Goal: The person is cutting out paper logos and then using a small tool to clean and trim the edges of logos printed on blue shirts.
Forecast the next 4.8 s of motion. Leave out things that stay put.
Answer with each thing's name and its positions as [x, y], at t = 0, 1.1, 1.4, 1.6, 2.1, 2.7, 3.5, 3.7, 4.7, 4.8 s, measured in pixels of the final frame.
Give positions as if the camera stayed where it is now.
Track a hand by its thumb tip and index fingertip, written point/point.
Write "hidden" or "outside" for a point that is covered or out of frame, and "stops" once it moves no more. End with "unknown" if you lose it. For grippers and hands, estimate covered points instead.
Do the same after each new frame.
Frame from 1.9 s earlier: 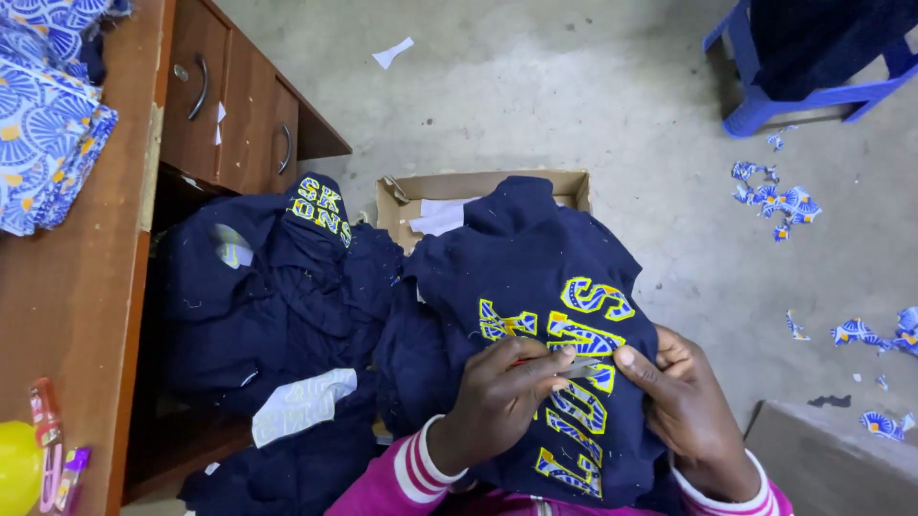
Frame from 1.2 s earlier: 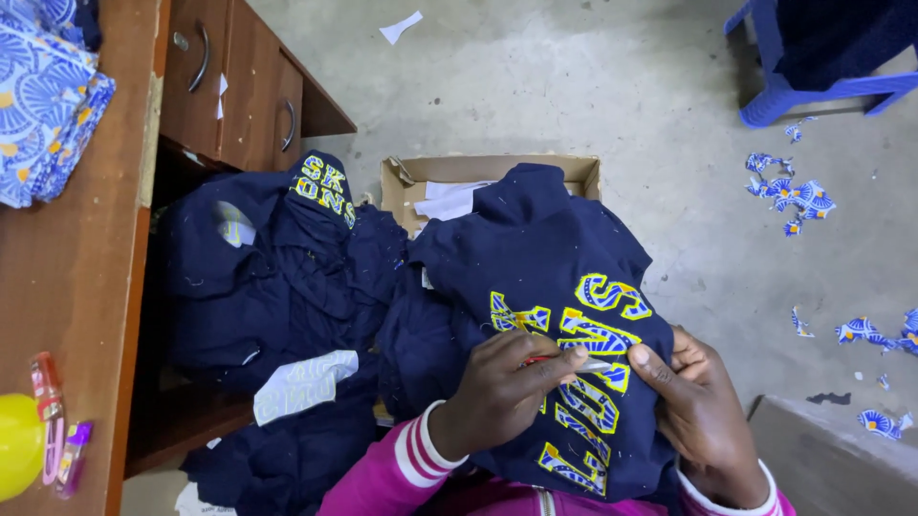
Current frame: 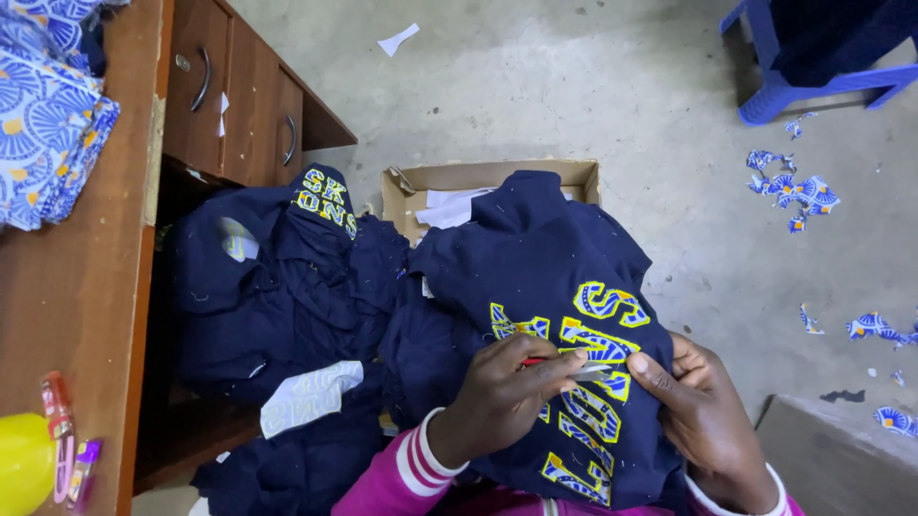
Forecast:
red-handled thread snips: [572, 368] [571, 376] [573, 380] [557, 353] [555, 355] [491, 314] [469, 323] [458, 306] [501, 409] [507, 400]
left hand: [571, 375]/[581, 353] [564, 382]/[583, 368] [571, 386]/[581, 369] [552, 368]/[556, 336] [542, 359]/[549, 337] [491, 335]/[496, 310] [490, 333]/[460, 288] [482, 316]/[465, 320] [501, 412]/[493, 372] [509, 409]/[511, 374]
right hand: [633, 356]/[615, 346] [640, 347]/[610, 330] [637, 354]/[606, 338] [641, 374]/[609, 358] [641, 378]/[612, 361] [630, 367]/[589, 336] [654, 322]/[645, 319] [679, 321]/[685, 308] [578, 379]/[588, 336] [577, 381]/[586, 336]

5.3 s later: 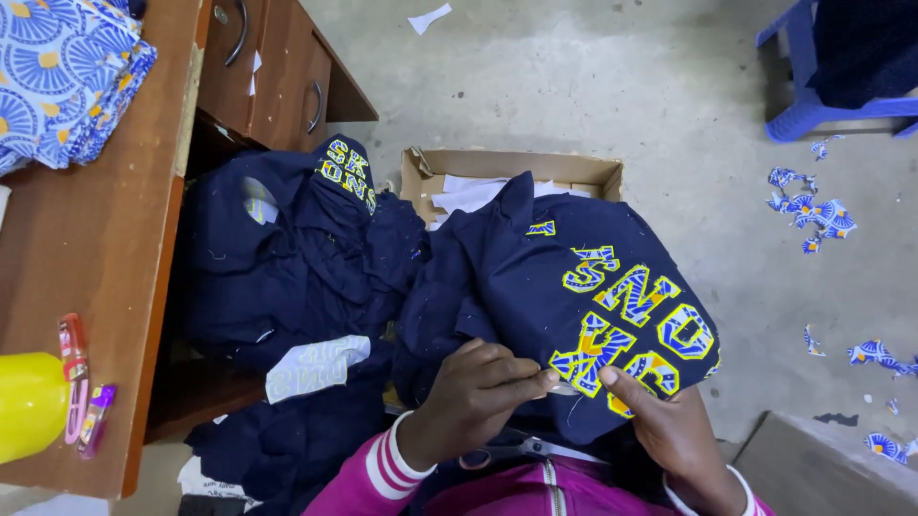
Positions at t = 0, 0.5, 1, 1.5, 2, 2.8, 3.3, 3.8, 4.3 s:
left hand: [533, 385]/[554, 379] [542, 388]/[561, 381] [549, 396]/[553, 369] [546, 408]/[547, 378] [544, 407]/[549, 378] [546, 409]/[553, 379] [554, 405]/[558, 378] [548, 399]/[557, 379] [543, 398]/[555, 377]
right hand: [608, 371]/[615, 328] [605, 370]/[607, 331] [629, 381]/[629, 335] [619, 401]/[636, 352] [636, 382]/[642, 337] [621, 410]/[631, 379] [625, 402]/[627, 371] [627, 396]/[633, 355] [626, 418]/[628, 391]

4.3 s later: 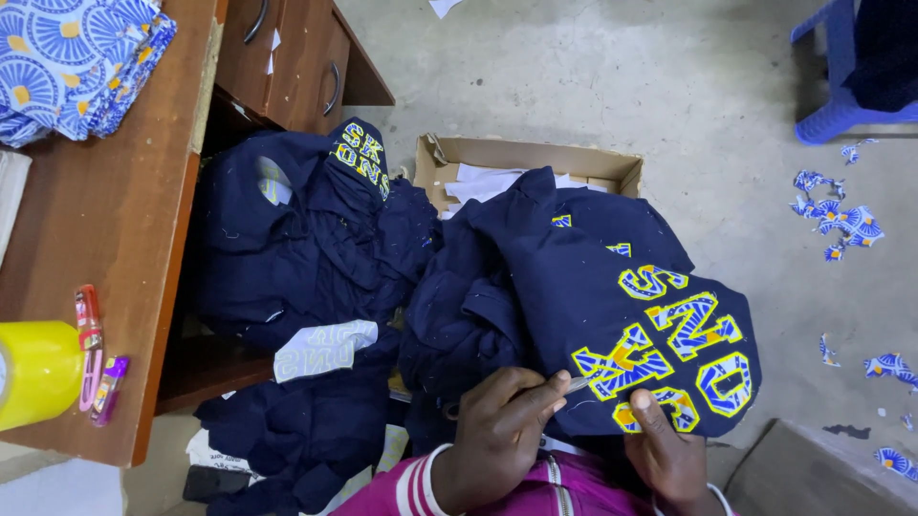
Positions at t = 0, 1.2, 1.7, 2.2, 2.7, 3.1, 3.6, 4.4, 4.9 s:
right hand: [635, 419]/[639, 393] [635, 418]/[632, 401] [631, 424]/[628, 404] [630, 416]/[643, 386] [630, 429]/[628, 410] [624, 424]/[635, 396] [630, 421]/[633, 396] [626, 411]/[639, 367] [637, 425]/[630, 406]

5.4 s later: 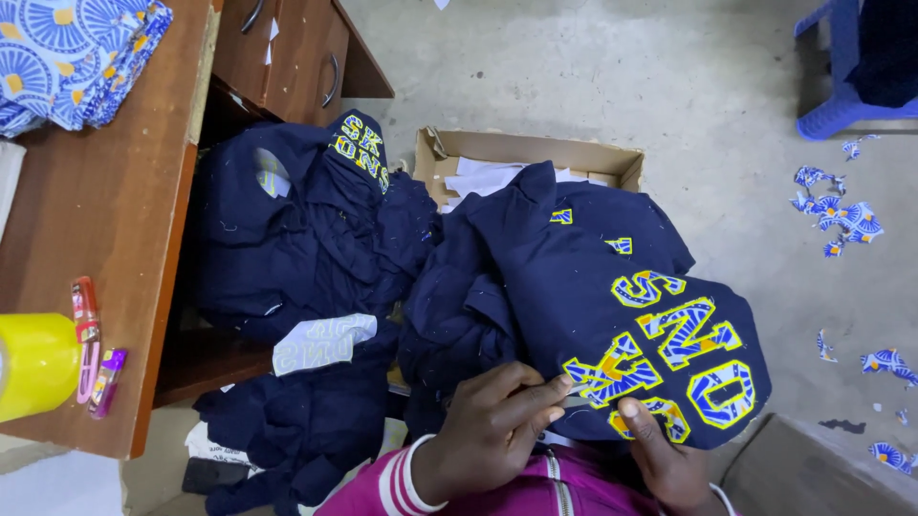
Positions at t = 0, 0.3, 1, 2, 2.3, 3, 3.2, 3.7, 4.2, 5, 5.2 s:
right hand: [626, 414]/[636, 380] [629, 407]/[640, 368] [633, 417]/[628, 401] [633, 417]/[636, 395] [633, 415]/[634, 396] [632, 408]/[643, 374] [633, 419]/[631, 404] [634, 405]/[647, 370] [633, 413]/[636, 389] [632, 423]/[628, 408] [631, 425]/[627, 409]

